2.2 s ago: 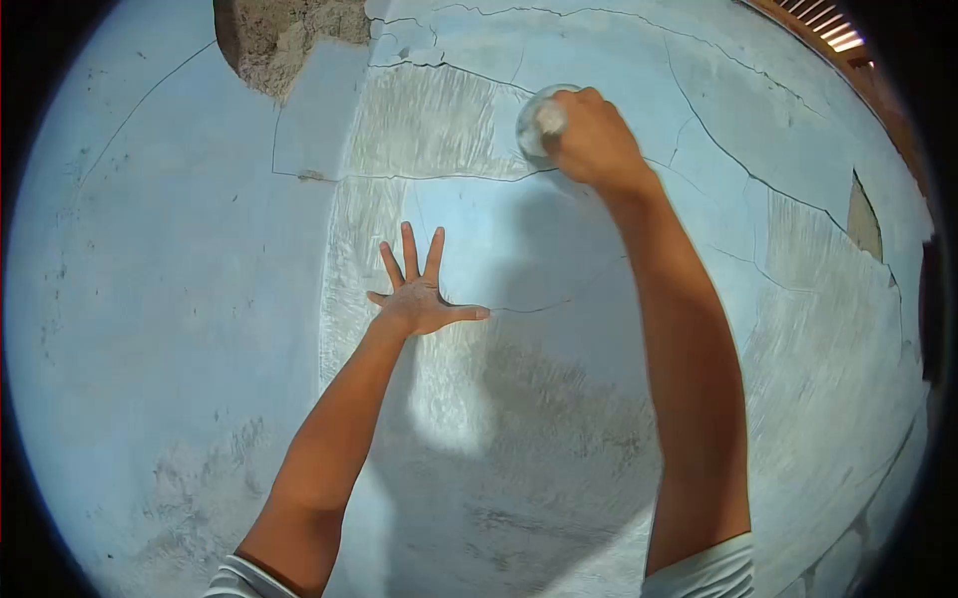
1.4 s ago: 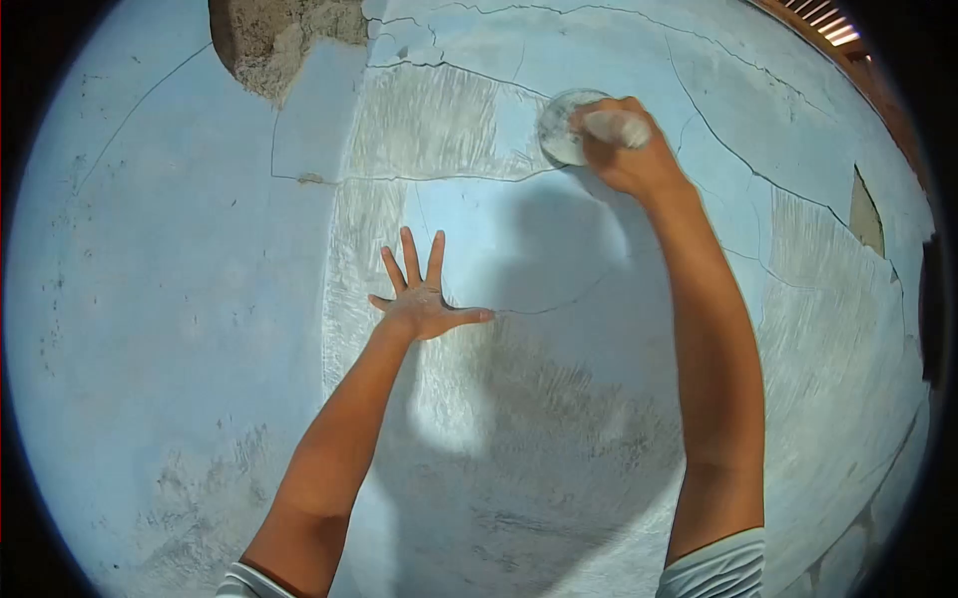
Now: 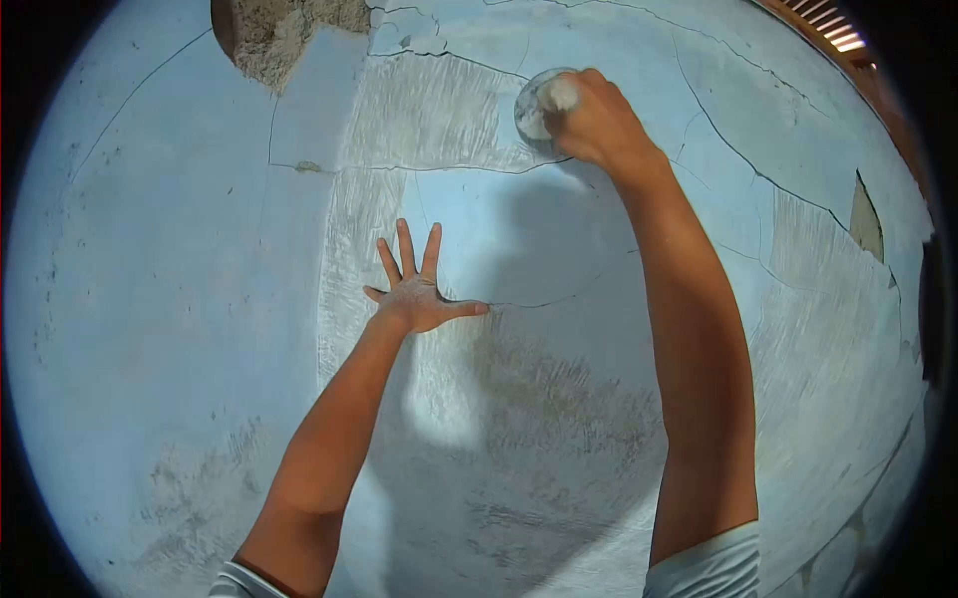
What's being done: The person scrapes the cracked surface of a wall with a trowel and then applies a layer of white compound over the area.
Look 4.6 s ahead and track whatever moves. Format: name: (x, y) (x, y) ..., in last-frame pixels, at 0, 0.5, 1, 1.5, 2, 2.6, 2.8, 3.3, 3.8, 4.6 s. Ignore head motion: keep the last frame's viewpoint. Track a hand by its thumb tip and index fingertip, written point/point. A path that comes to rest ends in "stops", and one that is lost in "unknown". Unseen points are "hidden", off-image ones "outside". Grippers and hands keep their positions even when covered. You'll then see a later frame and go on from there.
oval-bladed trowel with wooden handle: (545, 108) (573, 115) (542, 109) (571, 101) (533, 92) (546, 101) (561, 104) (528, 92) (576, 106) (550, 115)
right hand: (562, 111)/(556, 103) (587, 120)/(578, 114) (551, 116)/(548, 104) (581, 96)/(578, 97) (555, 95)/(545, 87) (552, 102)/(541, 97) (563, 102)/(556, 95) (544, 93)/(538, 87) (567, 97)/(565, 96) (560, 123)/(554, 114)

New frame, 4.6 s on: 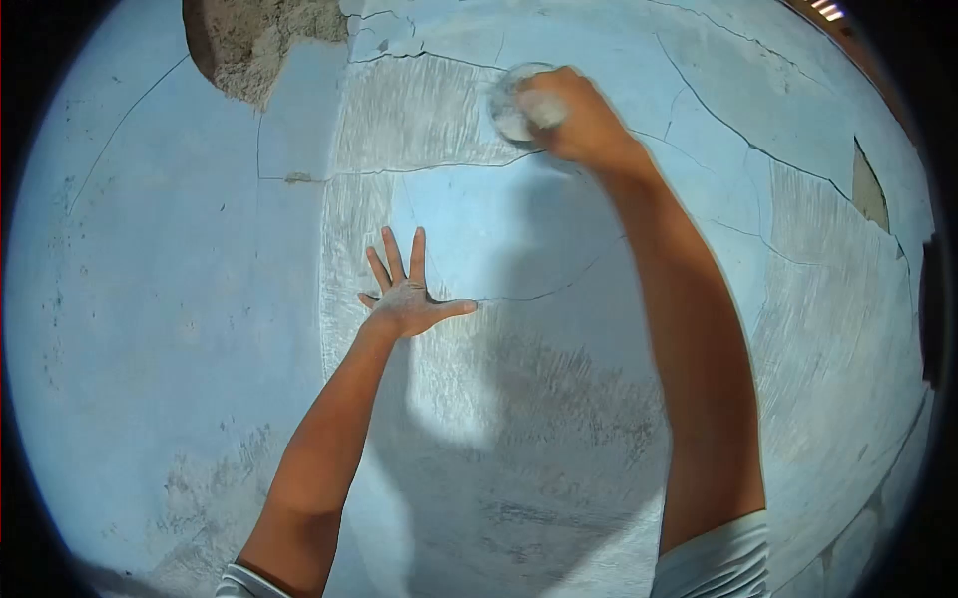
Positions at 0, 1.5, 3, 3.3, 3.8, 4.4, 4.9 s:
oval-bladed trowel with wooden handle: (524, 105) (510, 99) (560, 124) (552, 111) (522, 122) (524, 115) (506, 106)
right hand: (534, 112)/(528, 104) (528, 94)/(517, 91) (569, 127)/(558, 127) (561, 110)/(556, 110) (535, 122)/(528, 113) (542, 115)/(534, 112) (532, 112)/(522, 104)

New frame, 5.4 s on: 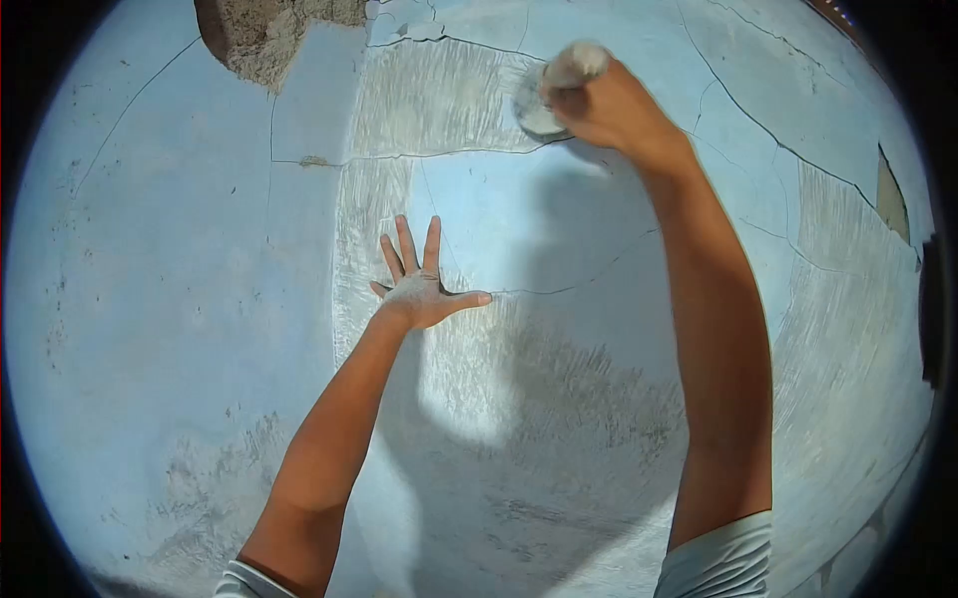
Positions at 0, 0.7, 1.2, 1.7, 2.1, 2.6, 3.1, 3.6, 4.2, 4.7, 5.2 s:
oval-bladed trowel with wooden handle: (545, 90) (524, 69) (569, 69) (530, 70) (545, 101) (559, 108) (527, 99) (575, 121) (534, 112) (552, 121) (541, 104)
right hand: (562, 95)/(551, 88) (543, 72)/(529, 66) (568, 62)/(576, 68) (552, 71)/(541, 74) (563, 110)/(556, 106) (576, 109)/(567, 101) (554, 101)/(543, 97) (575, 124)/(570, 124) (558, 119)/(551, 113) (552, 127)/(544, 118) (552, 110)/(541, 106)

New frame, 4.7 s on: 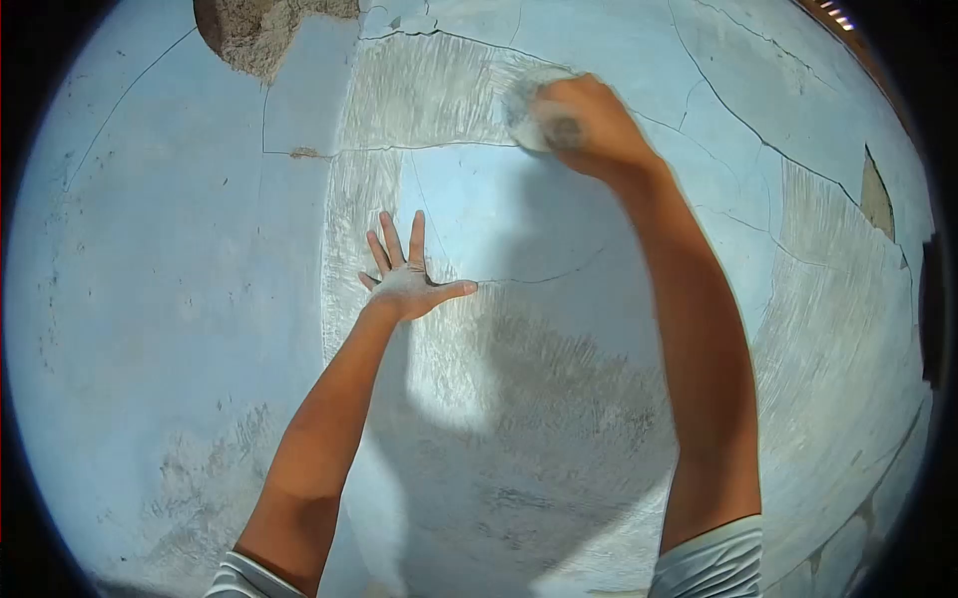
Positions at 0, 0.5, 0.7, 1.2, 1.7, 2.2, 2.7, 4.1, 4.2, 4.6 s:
oval-bladed trowel with wooden handle: (542, 117) (531, 100) (518, 103) (566, 112) (524, 107) (549, 106) (514, 96) (523, 106) (539, 133) (524, 122)
right hand: (542, 123)/(534, 114) (542, 107)/(531, 102) (547, 114)/(538, 106) (571, 114)/(566, 113) (530, 107)/(536, 110) (547, 108)/(544, 104) (529, 100)/(528, 98) (539, 119)/(540, 120) (549, 140)/(545, 141) (530, 127)/(530, 124)

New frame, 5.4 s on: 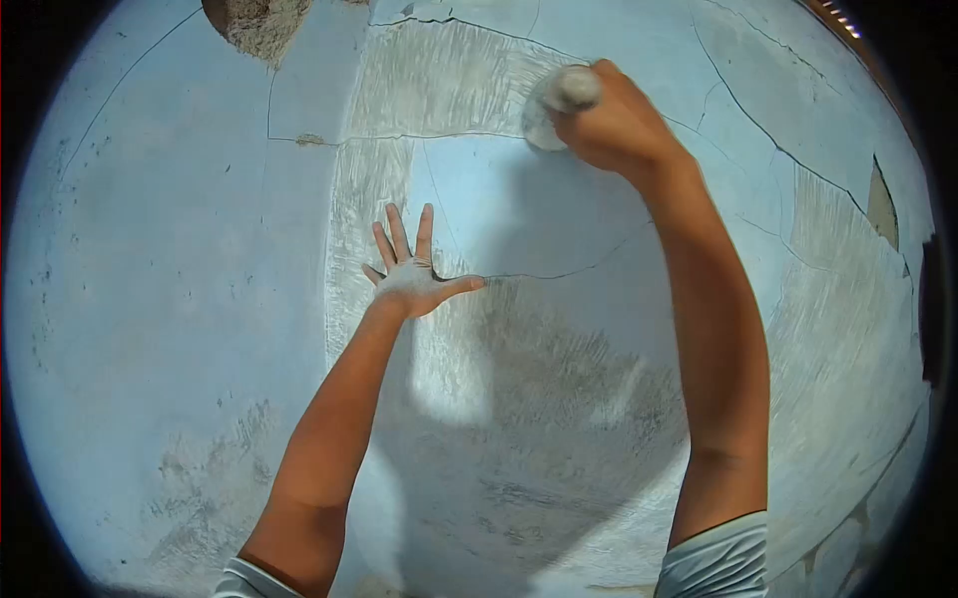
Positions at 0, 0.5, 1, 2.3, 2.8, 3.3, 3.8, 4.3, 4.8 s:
oval-bladed trowel with wooden handle: (555, 103) (537, 101) (539, 107) (548, 133) (543, 136) (538, 134) (548, 107) stops
right hand: (559, 115)/(557, 114) (541, 107)/(548, 109) (540, 105)/(544, 107) (550, 138)/(549, 134) (549, 133)/(540, 131) (525, 138)/(539, 139) (567, 124)/(552, 116) (578, 96)/(583, 56) (584, 96)/(575, 48)

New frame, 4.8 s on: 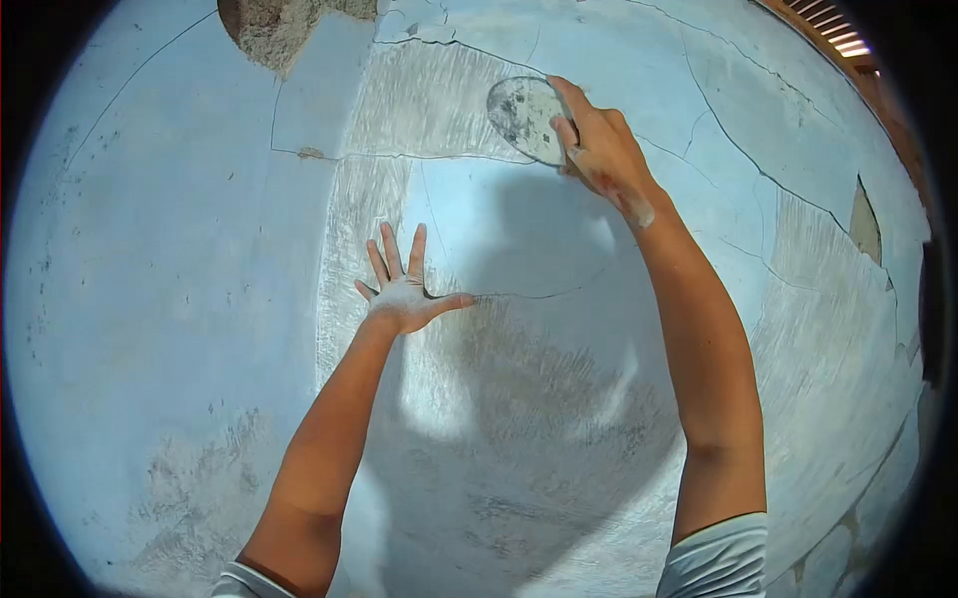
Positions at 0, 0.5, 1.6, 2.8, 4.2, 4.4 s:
oval-bladed trowel with wooden handle: (540, 127) (550, 143) (607, 155) (539, 96) (603, 129) (602, 138)
right hand: (580, 123)/(573, 76) (568, 135)/(566, 98) (611, 156)/(628, 120) (553, 84)/(558, 49) (602, 129)/(617, 95) (612, 135)/(627, 101)

